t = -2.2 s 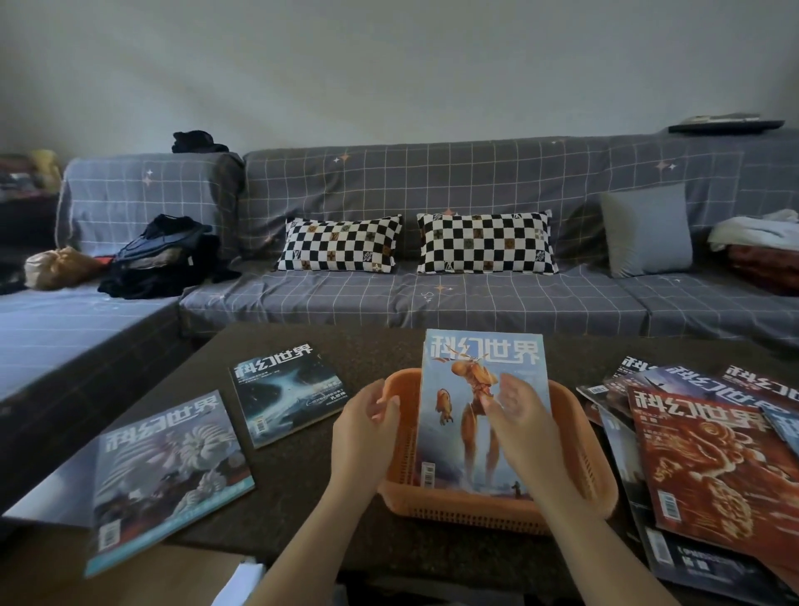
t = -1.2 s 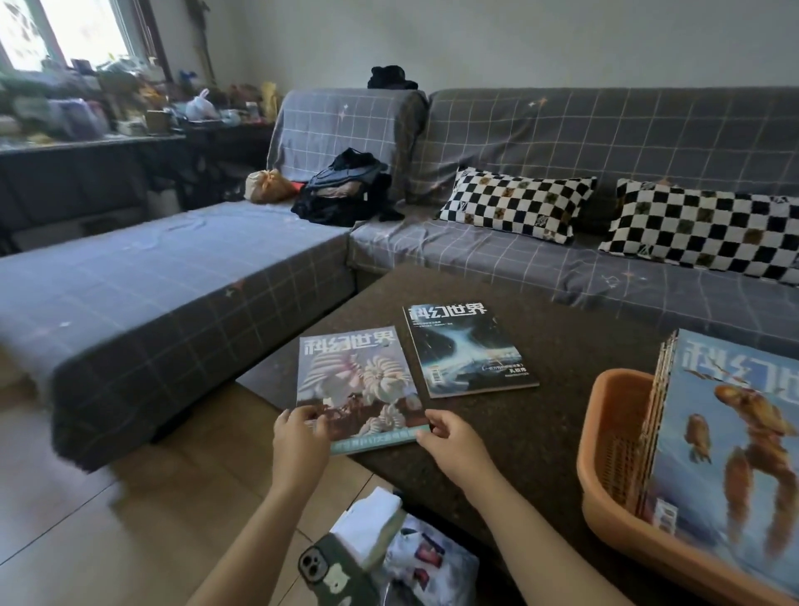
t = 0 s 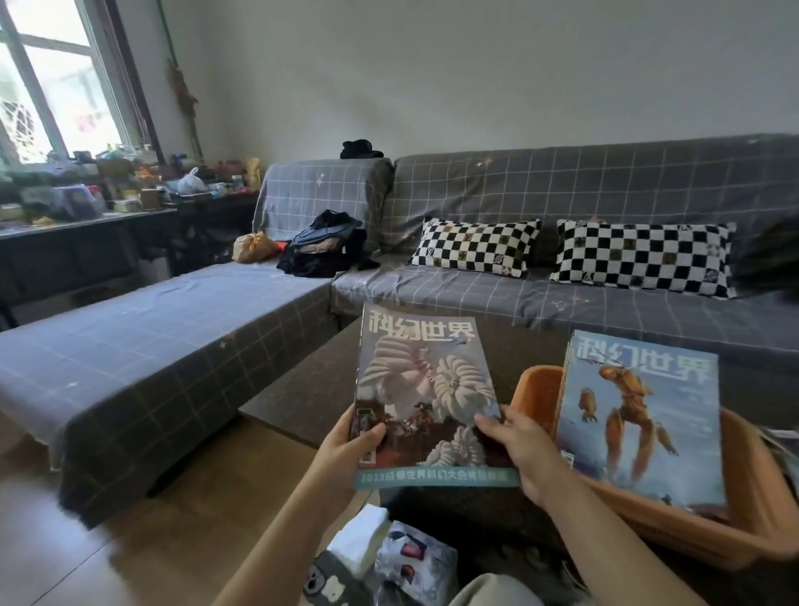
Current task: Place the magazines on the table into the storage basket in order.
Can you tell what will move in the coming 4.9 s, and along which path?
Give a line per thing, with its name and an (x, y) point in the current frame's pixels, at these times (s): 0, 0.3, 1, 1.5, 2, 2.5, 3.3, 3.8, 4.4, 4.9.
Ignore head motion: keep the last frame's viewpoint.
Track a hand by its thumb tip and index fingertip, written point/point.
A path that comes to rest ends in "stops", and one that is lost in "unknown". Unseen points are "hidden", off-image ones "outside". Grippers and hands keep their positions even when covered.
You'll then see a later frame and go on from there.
magazine with white spiral shell cover: (428, 400) (509, 382) (632, 416) (628, 424) (629, 428) (626, 427) (656, 392) stops
dark magazine with blue light beam cover: (429, 365) (429, 365) (429, 365) (429, 365) (429, 365) (429, 365) (429, 365) (434, 369) (434, 331) (585, 358)
left hand: (389, 429)/(388, 405) (468, 402)/(467, 381) (585, 406)/(592, 392) (579, 399)/(579, 385) (576, 400)/(591, 416) (564, 391)/(554, 376) (428, 355)/(414, 353) (413, 372)/(402, 375) (404, 339)/(400, 325) (529, 360)/(522, 345)
right hand: (471, 416)/(470, 409) (564, 396)/(565, 390) (694, 444)/(696, 440) (693, 453)/(703, 452) (699, 450)/(698, 466) (675, 426)/(701, 405) (461, 352)/(467, 341) (456, 364)/(475, 367) (476, 342)/(475, 358) (635, 365)/(634, 371)

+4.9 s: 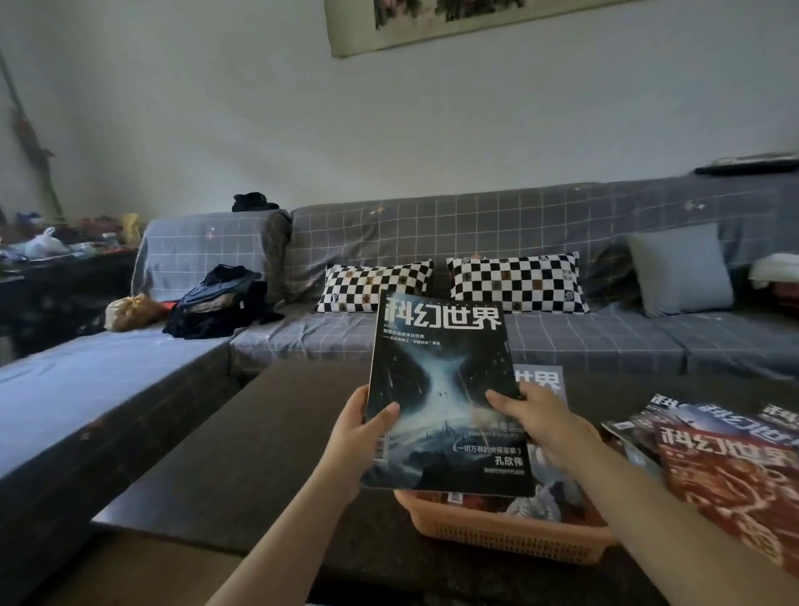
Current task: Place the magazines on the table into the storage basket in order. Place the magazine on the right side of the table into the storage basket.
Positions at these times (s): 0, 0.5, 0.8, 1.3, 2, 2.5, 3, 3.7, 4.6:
dark magazine with blue light beam cover: (447, 394) (518, 438) (513, 441) (511, 439) (508, 440) (508, 440) (508, 440) (508, 440) hidden
red magazine with ornate figure cover: (734, 487) (734, 487) (734, 487) (734, 487) (734, 487) (757, 504) (758, 487) (547, 406) (509, 436)
left hand: (400, 404)/(393, 390) (465, 443)/(455, 423) (453, 441)/(447, 419) (454, 438)/(451, 425) (652, 467)/(642, 445) (710, 498)/(693, 483) (680, 481)/(676, 468) (491, 421)/(483, 410) (446, 435)/(446, 434)
right hand: (487, 393)/(489, 398) (550, 440)/(562, 419) (544, 450)/(559, 421) (546, 457)/(544, 441) (733, 485)/(739, 474) outside outside (594, 420)/(600, 412) (554, 446)/(560, 430)

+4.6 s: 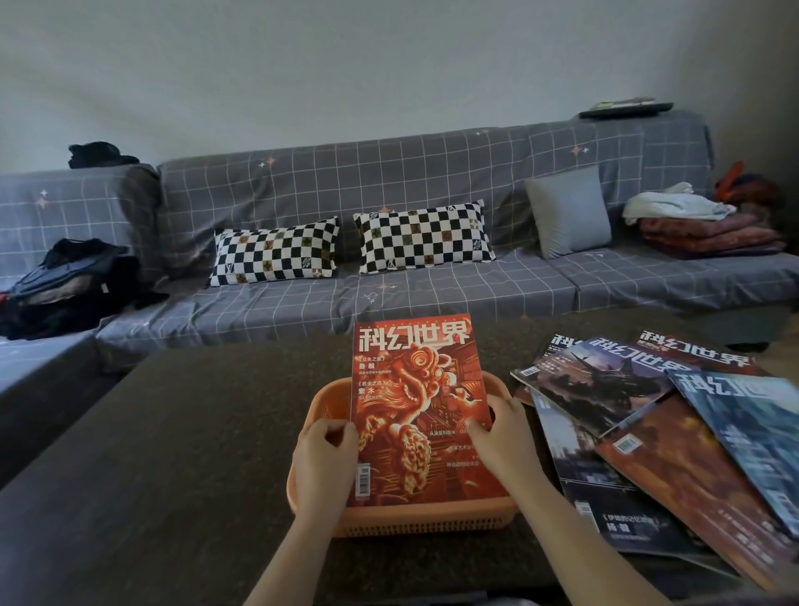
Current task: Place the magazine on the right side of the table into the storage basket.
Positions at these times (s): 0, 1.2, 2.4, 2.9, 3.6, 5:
teal magazine with waterfall cover: (749, 431) (749, 431) outside (729, 421) (475, 370) (421, 407)
left hand: (349, 422)/(349, 420) (457, 416)/(438, 377) outside/(777, 483) (653, 451)/(653, 438) (405, 407)/(403, 388) (358, 418)/(349, 398)
right hand: (465, 412)/(470, 392) (547, 431)/(557, 408) outside (772, 469)/(797, 464) (524, 391)/(528, 373) (469, 417)/(474, 404)

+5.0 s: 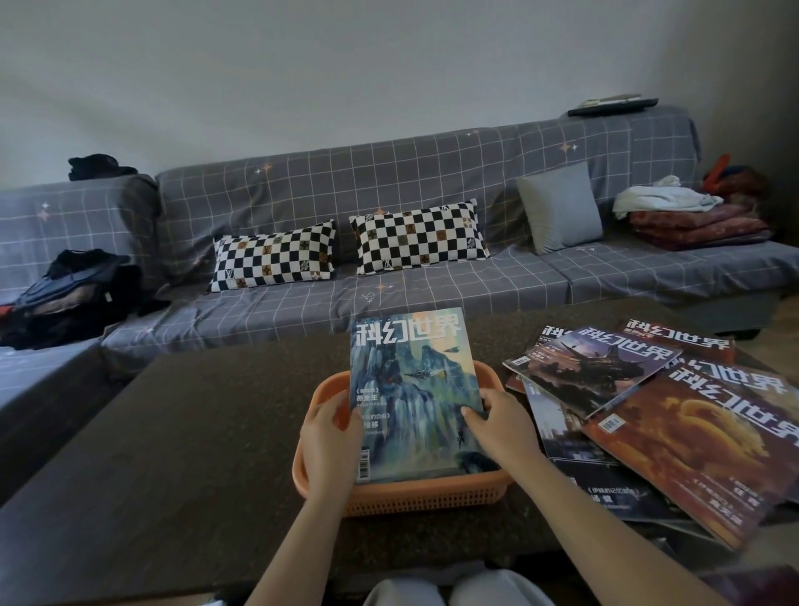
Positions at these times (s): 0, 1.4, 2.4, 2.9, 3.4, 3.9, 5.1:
teal magazine with waterfall cover: (416, 396) (400, 381) (400, 381) hidden hidden hidden hidden
orange magazine with golden dragon cover: (697, 447) (727, 451) (532, 375) (414, 386) (417, 389) (416, 394) (412, 374)
left hand: (356, 407)/(347, 388) (643, 433)/(623, 431) (451, 391)/(453, 390) (356, 410)/(352, 398) (349, 416)/(346, 401) (352, 418)/(342, 402) (534, 369)/(536, 349)
right hand: (461, 402)/(466, 391) (743, 487)/(768, 486) (585, 405)/(610, 372) (459, 390)/(471, 355) (467, 389)/(476, 353) (456, 394)/(466, 364) (588, 386)/(588, 375)

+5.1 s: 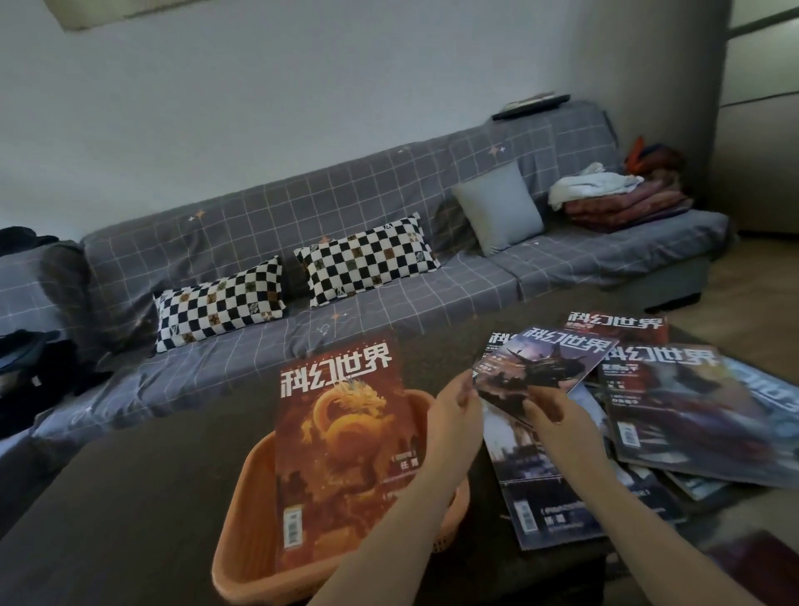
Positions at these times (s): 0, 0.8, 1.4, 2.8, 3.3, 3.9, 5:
purple magazine with spiked spaceship cover: (544, 369) (547, 368) (522, 335) (335, 447) (334, 450) (344, 455) (344, 455)
magazine with futuristic city tower cover: (543, 481) (543, 481) (543, 481) (543, 481) (543, 481) (543, 481) (517, 427)
left hand: (467, 393)/(467, 370) (504, 366)/(478, 363) (478, 345)/(465, 346) (289, 480)/(280, 452) (308, 483)/(286, 446) (526, 469)/(508, 436) (466, 462)/(480, 445)
right hand: (523, 400)/(523, 388) (544, 397)/(560, 386) (547, 396)/(551, 399) (399, 453)/(407, 427) (403, 474)/(416, 422) (577, 466)/(587, 452) (576, 471)/(586, 459)

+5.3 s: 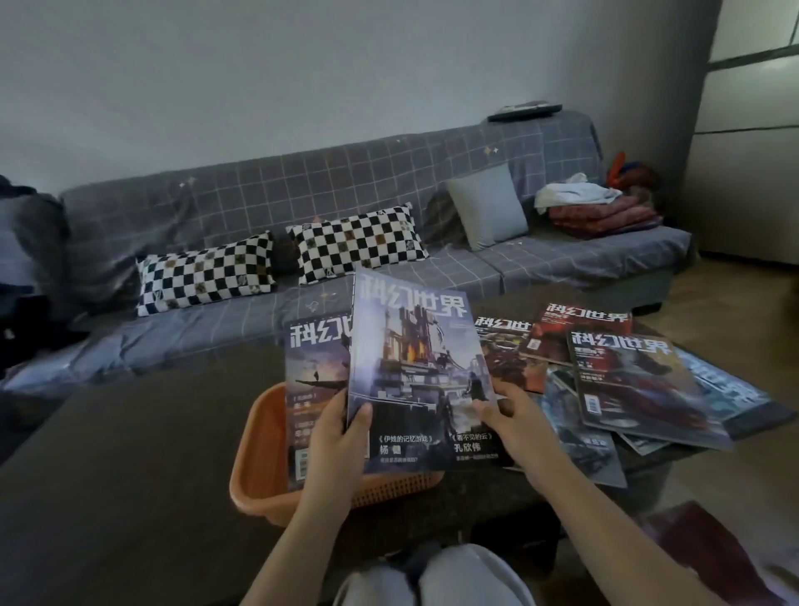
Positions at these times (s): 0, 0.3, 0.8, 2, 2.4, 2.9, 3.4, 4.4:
magazine with futuristic city tower cover: (418, 375) (359, 382) (347, 392) (346, 364) (339, 369) stops
stack of magazines including blue robot issue: hidden hidden hidden (346, 356) (334, 342) (334, 347) (336, 348) (336, 355)
left hand: (368, 402)/(378, 388) (310, 411)/(317, 397) (302, 426)/(278, 399) (297, 367)/(283, 351) (303, 383)/(286, 349) (311, 379)/(295, 361) (316, 379)/(293, 359) (307, 377)/(254, 364)
right hand: (476, 396)/(483, 385) (412, 390)/(419, 373) (394, 399)/(401, 375) (368, 327)/(374, 330) (358, 352)/(368, 318) (358, 369)/(368, 343) (355, 374)/(368, 357) (357, 381)/(394, 339)

